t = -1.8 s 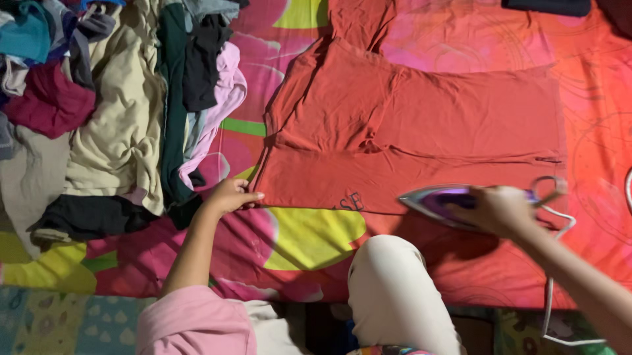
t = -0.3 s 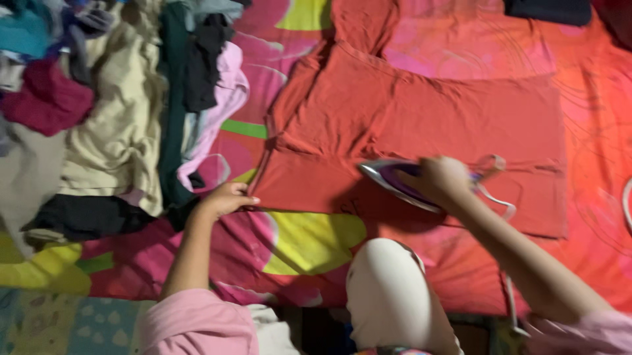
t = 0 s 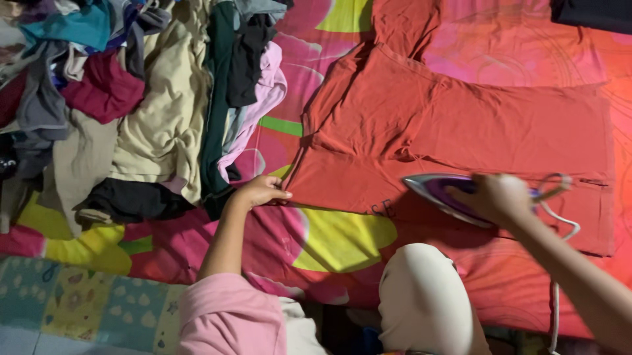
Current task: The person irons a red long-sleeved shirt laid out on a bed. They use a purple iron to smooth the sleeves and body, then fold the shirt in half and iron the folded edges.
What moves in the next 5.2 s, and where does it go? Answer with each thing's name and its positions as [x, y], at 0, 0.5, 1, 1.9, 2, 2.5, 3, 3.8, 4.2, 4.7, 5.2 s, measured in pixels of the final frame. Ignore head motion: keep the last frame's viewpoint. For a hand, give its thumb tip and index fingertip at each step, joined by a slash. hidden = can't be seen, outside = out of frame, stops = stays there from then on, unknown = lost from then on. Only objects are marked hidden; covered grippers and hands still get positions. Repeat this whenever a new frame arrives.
purple clothes iron: [464, 199] [442, 196] [386, 196] [386, 197] [355, 193] [388, 199] [390, 200] [470, 222] [447, 235] [457, 231] [571, 242]
left hand: [289, 195]/[288, 194] [291, 194]/[289, 191] [293, 194]/[292, 190] [294, 197]/[290, 201] [293, 197]/[289, 198] [289, 195]/[287, 202] [281, 198]/[282, 202] [284, 191]/[274, 195] [352, 210]/[343, 173] [349, 212]/[341, 173] [346, 213]/[338, 175]
right hand: [446, 191]/[476, 188] [422, 185]/[453, 187] [369, 183]/[399, 189] [370, 192]/[391, 191] [343, 188]/[356, 186] [371, 197]/[401, 189] [370, 200]/[397, 190] [448, 220]/[480, 214] [431, 239]/[449, 228] [444, 238]/[469, 226] [559, 246]/[587, 242]

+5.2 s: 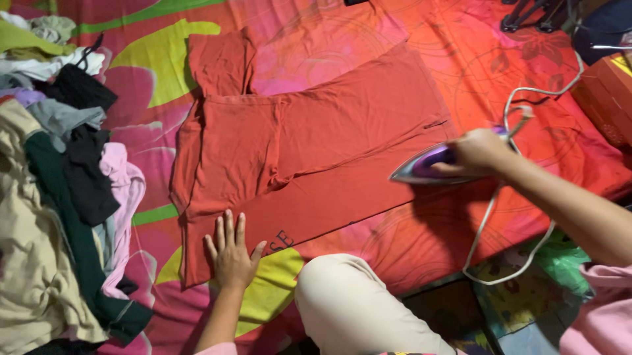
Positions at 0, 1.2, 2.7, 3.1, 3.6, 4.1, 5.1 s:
purple clothes iron: [444, 163] [537, 161] [414, 172] [432, 177] [459, 163] [434, 169] [424, 175]
left hand: [265, 242]/[240, 214] [412, 207]/[416, 170] [328, 211]/[316, 179] [315, 223]/[300, 190] [312, 223]/[297, 191] [324, 210]/[302, 181] [341, 210]/[319, 182]
right hand: [438, 172]/[457, 155] [473, 185]/[477, 183] [410, 184]/[426, 165] [425, 196]/[442, 175] [454, 177]/[470, 155] [431, 171]/[448, 164] [422, 157]/[441, 164]

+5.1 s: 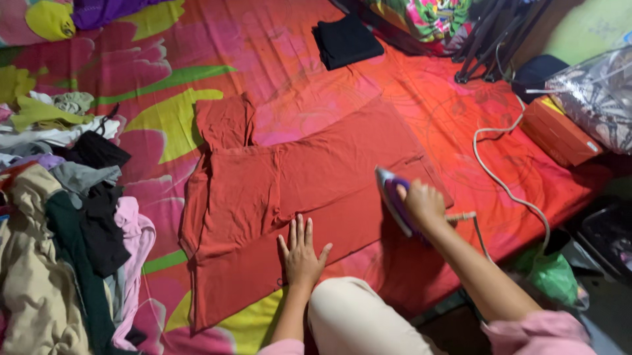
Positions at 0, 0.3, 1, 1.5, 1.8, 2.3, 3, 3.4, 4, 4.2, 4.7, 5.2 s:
purple clothes iron: [403, 205] [414, 209] [431, 181] [406, 193] [327, 225] [335, 218] [376, 223] [392, 207] [411, 196] [414, 178] [448, 181] [285, 230]
left hand: [330, 245]/[307, 219] [332, 245]/[309, 219] [331, 246]/[308, 220] [317, 242]/[292, 219] [308, 243]/[280, 222] [307, 242]/[279, 221] [306, 243]/[279, 223] [305, 244]/[279, 222] [304, 243]/[279, 222] [303, 244]/[277, 223] [293, 252]/[271, 228] [215, 242]/[204, 242]
right hand: [399, 189]/[417, 194] [409, 187]/[427, 193] [428, 161]/[444, 172] [400, 180]/[420, 183] [318, 222]/[336, 215] [329, 212]/[347, 208] [367, 211]/[386, 212] [385, 191]/[404, 194] [409, 178]/[428, 184] [411, 160]/[430, 167] [439, 157]/[461, 165] [282, 213]/[295, 220]

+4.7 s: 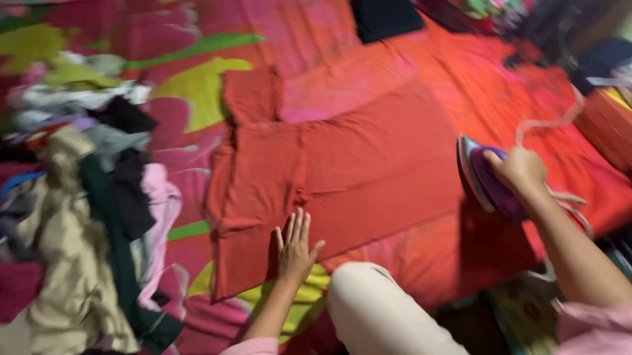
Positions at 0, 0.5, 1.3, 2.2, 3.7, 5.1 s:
purple clothes iron: [491, 178] [318, 213] [278, 189] [305, 176] [303, 146] [302, 152]
left hand: [321, 237]/[301, 211] [246, 219]/[236, 219] [244, 214]/[245, 219] [247, 215]/[240, 225] [243, 220]/[237, 228] [242, 219]/[237, 227]
right hand: [484, 152]/[508, 163] [314, 197]/[326, 205] [267, 171]/[277, 183] [289, 175]/[301, 168] [283, 138]/[306, 132] [282, 141]/[305, 135]

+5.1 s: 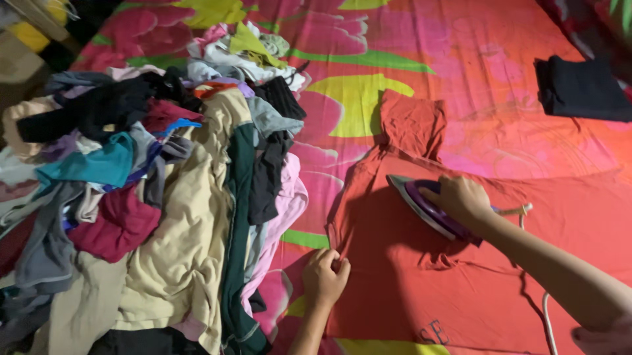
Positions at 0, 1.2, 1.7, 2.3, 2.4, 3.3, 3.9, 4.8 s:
purple clothes iron: [434, 208] [412, 229] [422, 232] [463, 202] [462, 198] [454, 184] [442, 187] [445, 212]
right hand: [418, 188]/[443, 190] [419, 243]/[420, 223] [431, 252]/[426, 230] [448, 215]/[451, 194] [449, 208]/[457, 187] [437, 172]/[466, 175] [427, 171]/[452, 176] [429, 200]/[455, 200]

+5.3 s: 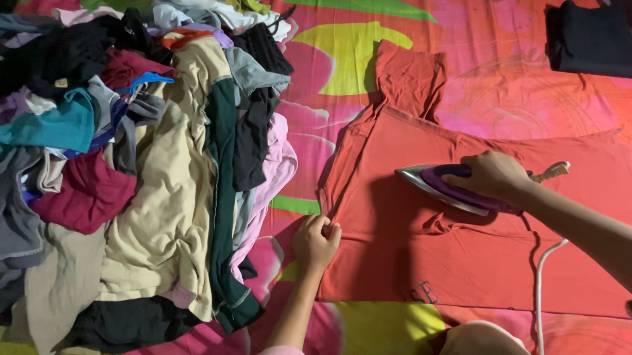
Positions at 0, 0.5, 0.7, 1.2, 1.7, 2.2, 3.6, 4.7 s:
purple clothes iron: [456, 188] [442, 186] [441, 185] [451, 185] [436, 196] [408, 206] [393, 198] [402, 168]
left hand: [336, 223]/[327, 230] [339, 227]/[330, 231] [343, 235]/[335, 238] [335, 234]/[332, 236] [331, 234]/[329, 235] [331, 233]/[329, 234] [330, 236]/[329, 237] [327, 238]/[327, 239]
right hand: [440, 180]/[462, 178] [425, 180]/[448, 175] [428, 190]/[446, 176] [437, 199]/[439, 178] [425, 214]/[430, 194] [399, 221]/[397, 201] [381, 206]/[402, 187] [389, 160]/[418, 161]

